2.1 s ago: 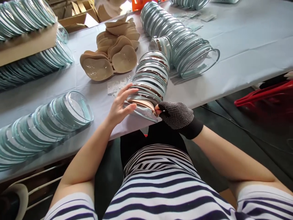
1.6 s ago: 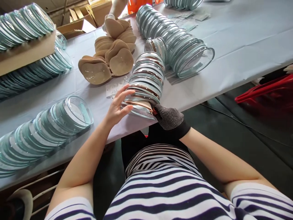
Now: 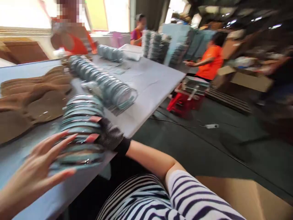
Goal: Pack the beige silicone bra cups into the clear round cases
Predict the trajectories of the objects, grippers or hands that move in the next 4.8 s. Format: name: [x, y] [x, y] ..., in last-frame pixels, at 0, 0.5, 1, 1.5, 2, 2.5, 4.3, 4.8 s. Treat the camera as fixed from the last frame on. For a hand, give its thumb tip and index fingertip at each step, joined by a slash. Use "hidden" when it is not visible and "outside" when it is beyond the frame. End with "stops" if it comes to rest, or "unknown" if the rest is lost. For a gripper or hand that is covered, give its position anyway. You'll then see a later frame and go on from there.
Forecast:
stack of filled clear round cases: [81, 130] [78, 131] [89, 165] [93, 164] [93, 168] [89, 161] [93, 156] [93, 155]
short stack of clear round cases: [94, 90] [94, 90] [94, 90] [94, 90] [91, 93] [60, 112] hidden hidden
left hand: [76, 163]/[77, 137] [92, 157]/[81, 133] [55, 169]/[57, 158] [64, 162]/[66, 149] [48, 120]/[69, 122] [50, 115]/[46, 105] [56, 109]/[68, 117] [62, 110]/[63, 120]
right hand: [90, 141]/[91, 122] [58, 96]/[59, 96] [73, 116]/[79, 122] [58, 111]/[62, 113] [82, 92]/[88, 75] [57, 109]/[51, 112] [85, 116]/[96, 117] unknown

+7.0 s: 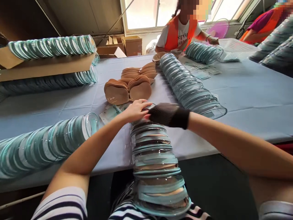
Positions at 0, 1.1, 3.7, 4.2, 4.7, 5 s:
stack of filled clear round cases: [156, 162] [156, 159] [149, 125] [143, 122] [141, 127] [145, 125]
left hand: [153, 113]/[153, 105] [153, 116]/[153, 105] [152, 158]/[165, 151] [136, 148]/[128, 125] [143, 150]/[117, 128] [144, 157]/[142, 142]
right hand: [154, 120]/[157, 121] [140, 131]/[142, 129] [171, 149]/[176, 155] [150, 147]/[145, 148] unknown

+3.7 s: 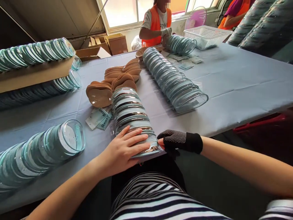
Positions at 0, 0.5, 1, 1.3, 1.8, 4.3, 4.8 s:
stack of filled clear round cases: [133, 122] [125, 121] [121, 126] [130, 123] [134, 126] [274, 83] hidden
left hand: [139, 155]/[150, 146] [121, 148]/[110, 126] [128, 148]/[94, 131] [130, 155]/[125, 141] [129, 157]/[127, 145] [242, 119]/[238, 110] [171, 141]/[174, 134]
right hand: [156, 143]/[162, 148] [132, 144]/[130, 146] unknown

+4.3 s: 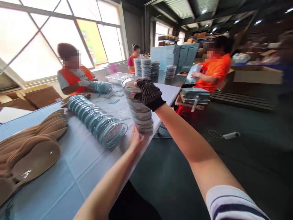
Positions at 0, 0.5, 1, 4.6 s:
stack of filled clear round cases: [139, 107] hidden hidden [135, 112]
beige silicone bra cup pair: [21, 174] [21, 174] [21, 174] outside
left hand: [146, 130]/[143, 124] [83, 204]/[85, 191] unknown

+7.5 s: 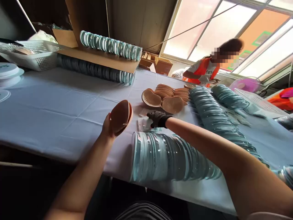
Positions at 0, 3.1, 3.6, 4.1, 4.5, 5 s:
stack of empty clear round cases: [174, 157] [174, 157] [174, 157] [170, 167] [162, 179] [165, 188]
beige silicone bra cup pair: [121, 117] [270, 164] [263, 169] [257, 173] [244, 174] [219, 182]
small printed sachet: [146, 124] [243, 173] [261, 181] [247, 167] [233, 165] hidden
left hand: [111, 113]/[119, 112] outside/[288, 140] [250, 182]/[255, 176] [210, 161]/[210, 159] [210, 161]/[200, 153] [208, 159]/[203, 157]
right hand: [152, 128]/[148, 117] [269, 177]/[250, 161] unknown

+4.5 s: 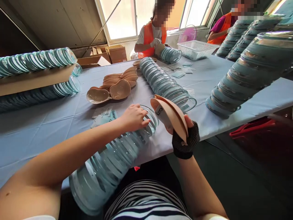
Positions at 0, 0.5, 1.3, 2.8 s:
stack of empty clear round cases: [114, 160] [116, 166] [114, 163] [113, 163]
beige silicone bra cup pair: [170, 116] [163, 132] [153, 118] hidden
left hand: [150, 122]/[144, 119] [148, 121]/[145, 121] [149, 126]/[154, 108] [156, 120]/[151, 122]
right hand: [175, 127]/[181, 115] [170, 141]/[168, 130] [158, 124]/[158, 124] [152, 128]/[156, 132]

